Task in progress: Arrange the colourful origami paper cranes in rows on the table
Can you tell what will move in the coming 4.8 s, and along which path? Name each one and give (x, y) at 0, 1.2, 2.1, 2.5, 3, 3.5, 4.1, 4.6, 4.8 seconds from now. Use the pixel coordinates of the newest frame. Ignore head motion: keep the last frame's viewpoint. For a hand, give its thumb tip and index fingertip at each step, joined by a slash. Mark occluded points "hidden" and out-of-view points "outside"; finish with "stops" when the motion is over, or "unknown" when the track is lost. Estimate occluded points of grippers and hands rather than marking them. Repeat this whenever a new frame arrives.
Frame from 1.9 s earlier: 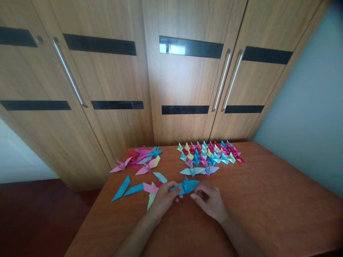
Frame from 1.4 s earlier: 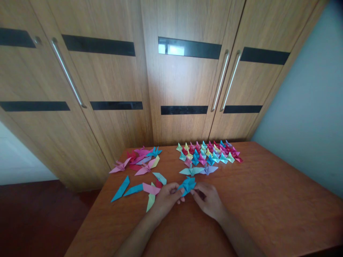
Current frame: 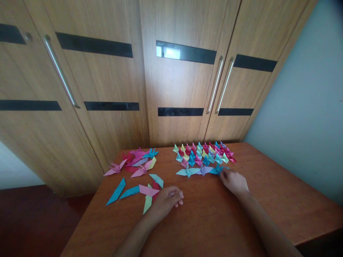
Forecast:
pink origami crane: (116, 169) (116, 169) (116, 169) (116, 168) (165, 173) (184, 185) (183, 187) (184, 193) (187, 193)
left hand: (183, 194)/(184, 199) (182, 196)/(184, 199) (109, 166)/(102, 167) (110, 168)/(108, 173) (159, 174)/(160, 177) (183, 191)/(185, 192) (177, 189)/(179, 193) (179, 195)/(181, 198) (183, 194)/(182, 201)
right hand: (221, 173)/(223, 176) (219, 173)/(221, 177) (187, 189)/(189, 196) (187, 190)/(188, 197) (193, 183)/(190, 192) (190, 184)/(191, 190) (190, 186)/(191, 190) (186, 195)/(186, 199) (191, 191)/(191, 195)

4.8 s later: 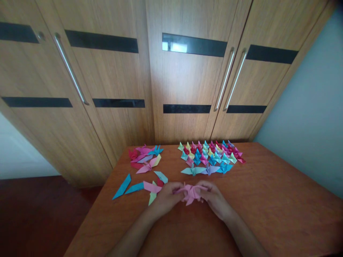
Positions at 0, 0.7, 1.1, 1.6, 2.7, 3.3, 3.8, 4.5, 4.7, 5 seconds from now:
pink origami crane: (191, 193) (191, 185) (185, 174) (191, 184) (238, 166) stops
left hand: (187, 193)/(187, 200) (182, 185)/(182, 192) (179, 179)/(179, 187) (188, 188)/(187, 195) (187, 193)/(189, 197) (186, 193)/(189, 197) (186, 194)/(189, 197) (153, 168)/(155, 167) (141, 163)/(141, 161) (144, 165)/(145, 164)
right hand: (196, 191)/(196, 195) (207, 178)/(208, 186) (205, 176)/(205, 183) (196, 184)/(195, 187) (242, 167)/(244, 167) (240, 168)/(243, 171) (246, 169)/(248, 170) (189, 186)/(190, 194) (189, 189)/(189, 196) (189, 189)/(190, 196)

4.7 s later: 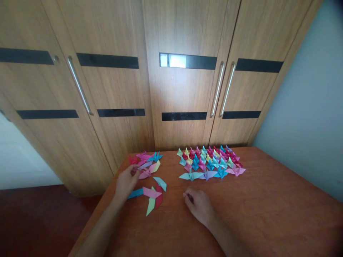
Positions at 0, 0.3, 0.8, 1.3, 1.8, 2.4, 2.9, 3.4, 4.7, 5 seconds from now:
pink origami crane: (146, 172) (146, 172) (151, 167) (189, 185) (187, 186) (187, 187) (189, 190) (188, 190) (196, 185) (234, 177)
left hand: (141, 169)/(141, 168) (144, 171)/(145, 171) (150, 170)/(151, 168) (185, 192)/(189, 193) (182, 192)/(182, 189) (184, 189)/(185, 196) (185, 192)/(186, 199) (182, 189)/(184, 195) (184, 190)/(183, 198) (185, 192)/(185, 199)
right hand: (187, 194)/(188, 201) (187, 194)/(188, 201) (187, 194)/(187, 201) (190, 197)/(186, 188) (193, 193)/(191, 193) (192, 192)/(190, 194) (197, 185)/(199, 177) (199, 186)/(198, 188) (202, 192)/(202, 195) (237, 186)/(237, 186)

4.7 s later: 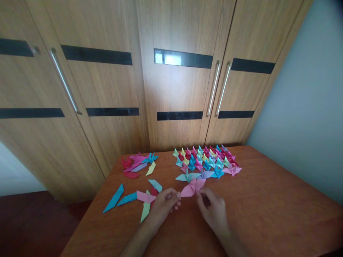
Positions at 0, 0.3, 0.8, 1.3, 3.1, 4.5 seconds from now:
pink origami crane: (193, 187) (231, 177) stops
blue origami crane: (151, 158) (151, 158) (151, 158) (151, 158) (151, 158) (188, 193)
right hand: (200, 195)/(199, 197) (234, 186)/(234, 186) (235, 182)/(236, 183) (235, 182)/(237, 183) (186, 194)/(187, 200) (198, 183)/(191, 189)

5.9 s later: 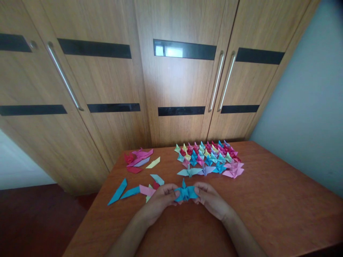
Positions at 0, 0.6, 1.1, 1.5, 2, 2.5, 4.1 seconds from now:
blue origami crane: (185, 193) (184, 187) (181, 185) (186, 185) (217, 175) (215, 179) (217, 177)
left hand: (180, 193)/(181, 195) (177, 187)/(177, 193) (177, 185)/(176, 192) (183, 192)/(182, 198) (183, 193)/(183, 200) stops
right hand: (195, 190)/(193, 194) (198, 179)/(198, 189) (189, 193)/(189, 194) (193, 190)/(192, 194) (222, 182)/(224, 184) (220, 185)/(223, 188) (205, 185)/(207, 190)

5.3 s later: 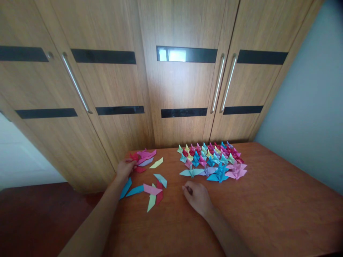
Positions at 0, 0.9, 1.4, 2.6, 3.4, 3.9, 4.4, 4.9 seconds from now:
red origami crane: (134, 157) (184, 178) (188, 180) (185, 185) (182, 181) (185, 188) (200, 180) (199, 179)
left hand: (138, 160)/(135, 160) (186, 193)/(191, 189) (178, 186)/(179, 181) (178, 185)/(180, 191) (176, 182)/(175, 192) (183, 189)/(181, 199) (180, 186)/(182, 195) (181, 189)/(182, 195)
right hand: (185, 187)/(187, 193) (190, 180)/(187, 187) (191, 180)/(190, 185) (195, 180)/(195, 187) (195, 185)/(195, 190) (191, 195)/(189, 198) (206, 186)/(207, 189) (206, 183)/(207, 185)

